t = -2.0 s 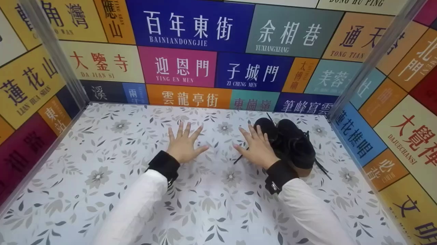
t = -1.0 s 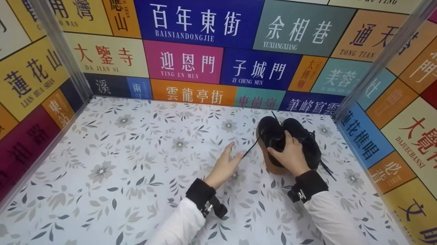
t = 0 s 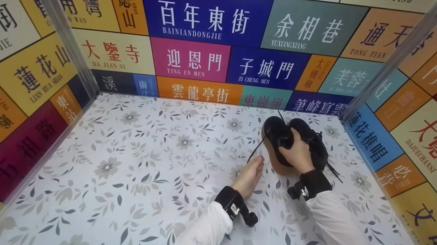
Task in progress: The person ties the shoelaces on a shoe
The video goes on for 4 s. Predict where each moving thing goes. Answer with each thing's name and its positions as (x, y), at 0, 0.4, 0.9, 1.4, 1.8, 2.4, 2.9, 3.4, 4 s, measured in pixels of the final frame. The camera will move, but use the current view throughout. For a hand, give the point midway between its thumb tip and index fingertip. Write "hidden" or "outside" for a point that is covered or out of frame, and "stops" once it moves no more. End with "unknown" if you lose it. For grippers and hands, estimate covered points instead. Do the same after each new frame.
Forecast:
black shoe with gum sole: (279, 142) (277, 144) (269, 147) (259, 148) (248, 158) (236, 179) (232, 179) (235, 173) (234, 173)
black shoelace: (277, 133) (275, 135) (268, 138) (259, 137) (249, 146) (236, 166) (232, 166) (235, 162) (234, 162)
left hand: (265, 154) (271, 156) (268, 160) (254, 164) (241, 178) (228, 202) (225, 201) (228, 194) (226, 193)
right hand: (291, 135) (289, 135) (281, 139) (265, 147) (251, 164) (238, 189) (232, 188) (236, 180) (234, 178)

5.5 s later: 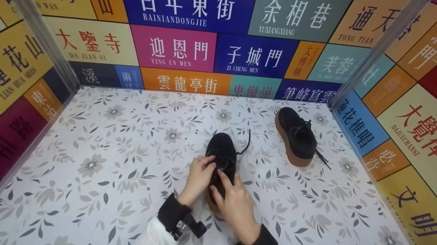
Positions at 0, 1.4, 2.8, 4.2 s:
black shoelace: (223, 156) (227, 153) (218, 138) (227, 140)
left hand: (219, 156) (219, 136) (221, 133) (238, 123)
right hand: (220, 174) (247, 135) (221, 127) (223, 139)

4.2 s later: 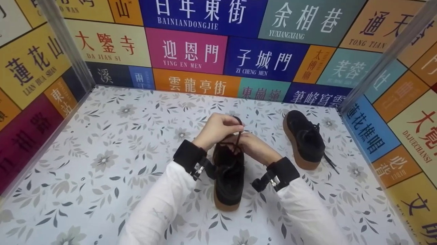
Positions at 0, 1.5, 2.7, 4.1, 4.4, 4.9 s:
left hand: (247, 123) (224, 132) (217, 139) (221, 136) (227, 132) (234, 134)
right hand: (231, 139) (232, 139) (239, 144) stops

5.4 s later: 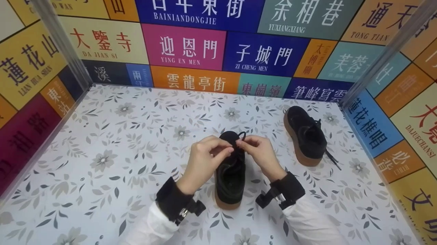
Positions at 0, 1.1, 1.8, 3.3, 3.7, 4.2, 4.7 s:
black shoelace: (235, 148) (236, 153) (237, 147) (233, 149) (230, 151) (225, 153) (224, 154)
left hand: (236, 145) (236, 167) (240, 143) (228, 140) (214, 135) (196, 137) (183, 134)
right hand: (242, 139) (243, 143) (242, 143) (243, 142) (245, 141) (247, 143) (249, 147)

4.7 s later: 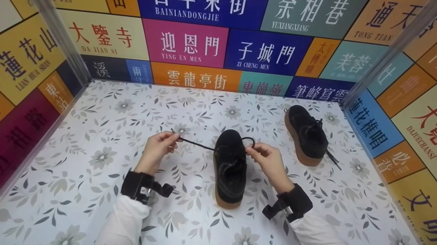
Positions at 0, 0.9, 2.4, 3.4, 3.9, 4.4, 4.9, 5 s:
left hand: (184, 132) (168, 131) (154, 146) (172, 155) (172, 161) (200, 152) (221, 156) (221, 156)
right hand: (251, 146) (254, 153) (263, 161) (262, 152) (263, 153) (262, 152) stops

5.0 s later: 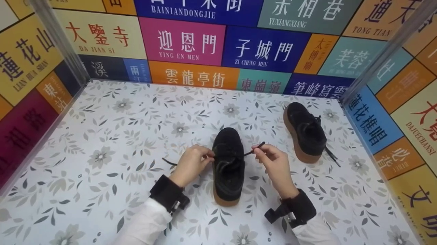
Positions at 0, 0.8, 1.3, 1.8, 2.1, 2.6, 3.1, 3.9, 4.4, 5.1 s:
black shoelace: (228, 157) (228, 156) (229, 154) (231, 152) (233, 150) (236, 144) (234, 137) (228, 141) (231, 145) (233, 144)
left hand: (219, 154) (217, 150) (217, 144) (224, 140) (229, 137) (235, 137) (237, 141) stops
right hand: (258, 146) (257, 145) (256, 143) (255, 139) (253, 136) (246, 132) (235, 127) (225, 130) (226, 138) (238, 137)

